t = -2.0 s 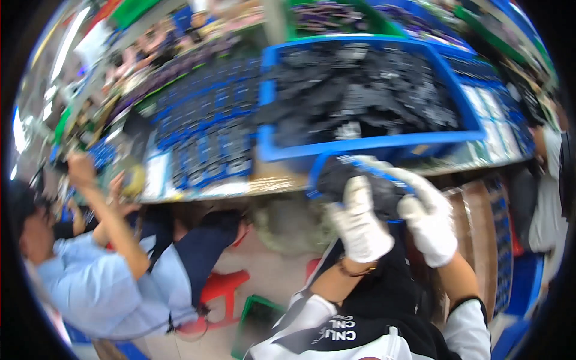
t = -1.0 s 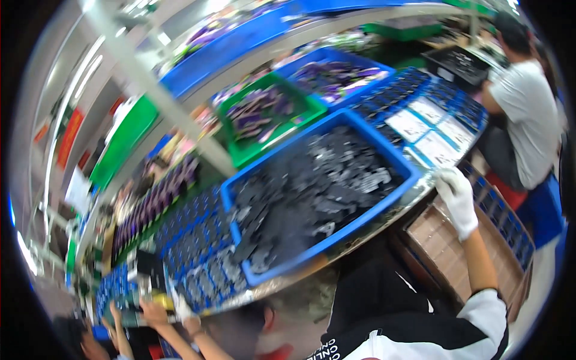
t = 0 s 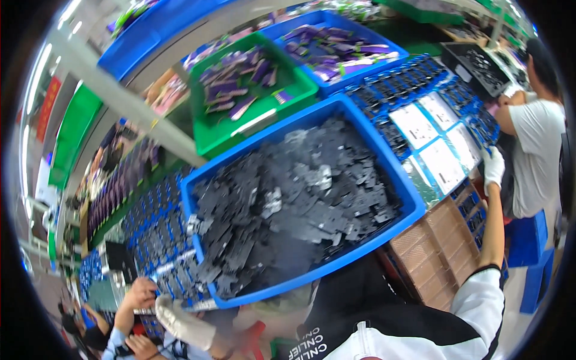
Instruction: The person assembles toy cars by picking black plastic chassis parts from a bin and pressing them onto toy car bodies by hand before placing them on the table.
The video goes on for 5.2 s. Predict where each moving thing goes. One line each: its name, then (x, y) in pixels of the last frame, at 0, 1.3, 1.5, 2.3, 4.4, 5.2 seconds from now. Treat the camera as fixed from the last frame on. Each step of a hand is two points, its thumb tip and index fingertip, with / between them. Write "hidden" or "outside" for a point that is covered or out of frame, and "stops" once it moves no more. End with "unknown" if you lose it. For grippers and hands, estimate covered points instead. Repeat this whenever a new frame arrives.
blue toy car body: (483, 137) (230, 309) (243, 307) (281, 298) (148, 303) hidden
black plastic chassis plate: hidden hidden hidden (309, 199) (148, 301) hidden
left hand: (164, 305)/(162, 298) (203, 321)/(218, 285) (211, 319)/(230, 282) (232, 304)/(266, 277) (155, 310)/(149, 301) (157, 305)/(147, 297)
right hand: (485, 150)/(489, 147) (335, 188)/(325, 175) (355, 202)/(340, 192) (346, 231)/(330, 209) (415, 235)/(415, 225) (480, 137)/(479, 133)

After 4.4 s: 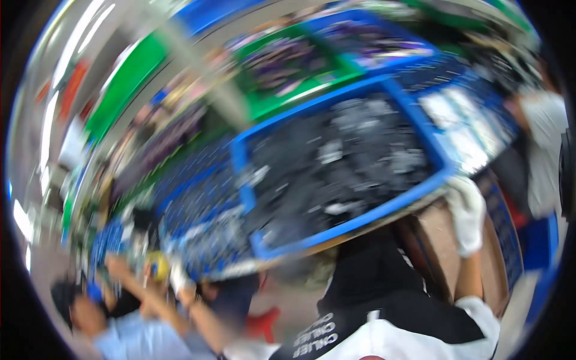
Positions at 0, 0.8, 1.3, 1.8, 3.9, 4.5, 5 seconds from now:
blue toy car body: hidden (503, 122) (476, 120) (329, 219) (314, 237) (172, 265) (176, 248)
black plastic chassis plate: hidden hidden hidden hidden (315, 239) (172, 265) (176, 248)
left hand: (178, 265)/(174, 255) (184, 257)/(175, 248) (355, 224)/(353, 193) (294, 231)/(309, 204) (306, 237)/(305, 215) (172, 265)/(164, 262) (122, 246)/(120, 237)
right hand: (453, 193)/(453, 183) (508, 135)/(508, 132) (490, 148)/(491, 140) (387, 162)/(394, 140) (347, 256)/(340, 217) (420, 209)/(414, 192) (478, 148)/(478, 143)

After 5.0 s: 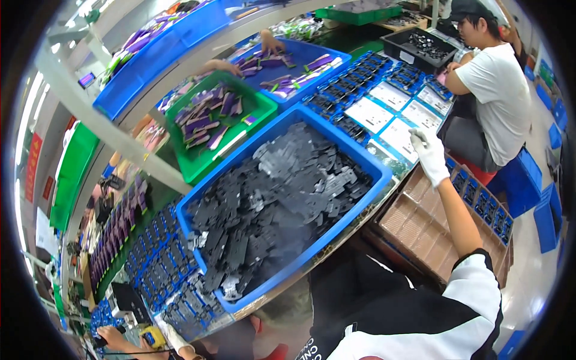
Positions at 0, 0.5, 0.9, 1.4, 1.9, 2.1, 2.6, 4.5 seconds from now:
blue toy car body: (438, 88) (418, 80) (373, 88) (244, 275) (224, 300) (226, 296) (231, 299) (236, 293)
black plastic chassis plate: hidden hidden hidden hidden (274, 154) (281, 142) (279, 159) (270, 271)
left hand: (119, 325)/(114, 317) (156, 331)/(159, 323) (245, 303)/(230, 272) (248, 270)/(254, 244) (227, 295)/(248, 258) (225, 294)/(248, 258) (228, 297)/(250, 261) (257, 286)/(265, 254)
right hand: (412, 138)/(411, 133) (416, 95)/(418, 91) (398, 105)/(399, 100) (295, 205)/(289, 188) (269, 144)/(272, 140) (274, 123)/(275, 120) (293, 168)/(285, 156) (299, 284)/(267, 271)

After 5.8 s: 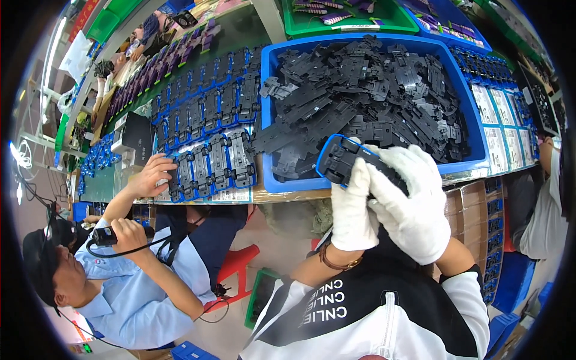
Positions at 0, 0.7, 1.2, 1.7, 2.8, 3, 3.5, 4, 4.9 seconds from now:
blue toy car body: (362, 168) (352, 168) (359, 172) (354, 171) (356, 167) (357, 172) (355, 168) (359, 171) (342, 179)
black plastic chassis plate: (363, 170) (353, 171) (360, 175) (353, 172) (356, 189) (468, 148) (412, 128) (415, 131) (413, 175)
left hand: (355, 165)/(356, 143) (345, 161)/(341, 143) (341, 166)/(352, 150) (314, 174)/(340, 147) (309, 187)/(319, 156) (301, 176)/(336, 141) (316, 168)/(350, 145) (319, 174)/(353, 147) (301, 159)/(332, 145)
right hand: (384, 200)/(376, 168) (385, 215)/(399, 154) (381, 202)/(397, 168) (387, 207)/(403, 178) (378, 200)/(394, 184) (454, 168)/(443, 148) (388, 203)/(402, 152) (387, 205)/(401, 157) (400, 200)/(431, 154)

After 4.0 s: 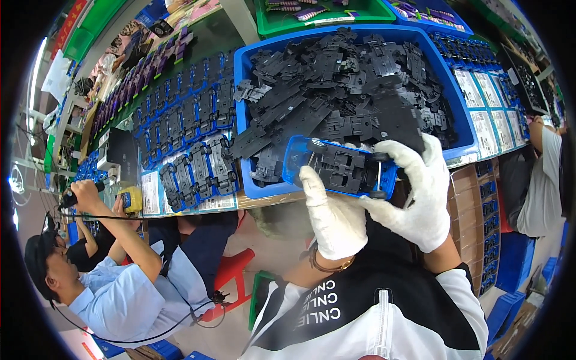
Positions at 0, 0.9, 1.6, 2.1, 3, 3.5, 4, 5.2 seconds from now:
blue toy car body: (339, 168) (324, 177) (343, 178) (344, 177) (323, 177) (313, 177) (179, 212) hidden
black plastic chassis plate: (396, 121) (397, 167) (355, 183) (346, 180) (323, 180) (313, 180) (178, 213) hidden
left hand: (296, 175)/(331, 143) (277, 161)/(309, 143) (278, 173)/(335, 146) (334, 167)/(339, 148) (312, 173)/(310, 150) (306, 173)/(313, 148) (178, 225)/(166, 216) (165, 213)/(158, 197)
right hand: (372, 200)/(383, 150) (386, 194)/(414, 144) (365, 212)/(379, 161) (363, 205)/(365, 151) (374, 191)/(360, 162) (351, 211)/(350, 161) (409, 186)/(406, 169) (517, 136)/(525, 134)

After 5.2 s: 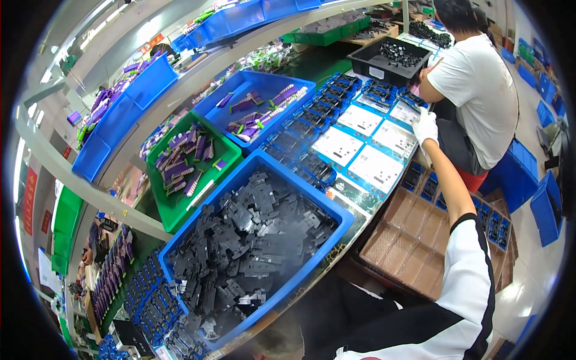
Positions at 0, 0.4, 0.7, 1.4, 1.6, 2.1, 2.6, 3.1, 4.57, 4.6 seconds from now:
blue toy car body: (413, 102) (409, 103) (396, 104) (237, 314) (241, 322) (235, 325) (237, 324) (234, 322) outside outside
black plastic chassis plate: hidden hidden hidden hidden (270, 196) (247, 196) (237, 323) (236, 323) outside outside
left hand: outside outside outside/(174, 352) (214, 329)/(220, 302) (212, 334)/(223, 307) (204, 339)/(221, 306) (214, 351)/(223, 302) (234, 321)/(212, 306) outside outside
right hand: (417, 121)/(421, 109) (420, 111)/(421, 110) (405, 117)/(407, 111) (267, 197)/(264, 191) (273, 183)/(249, 187) (267, 208)/(247, 186) (265, 332)/(234, 312) (266, 328)/(238, 307) (295, 312)/(284, 295) (305, 299)/(296, 286)

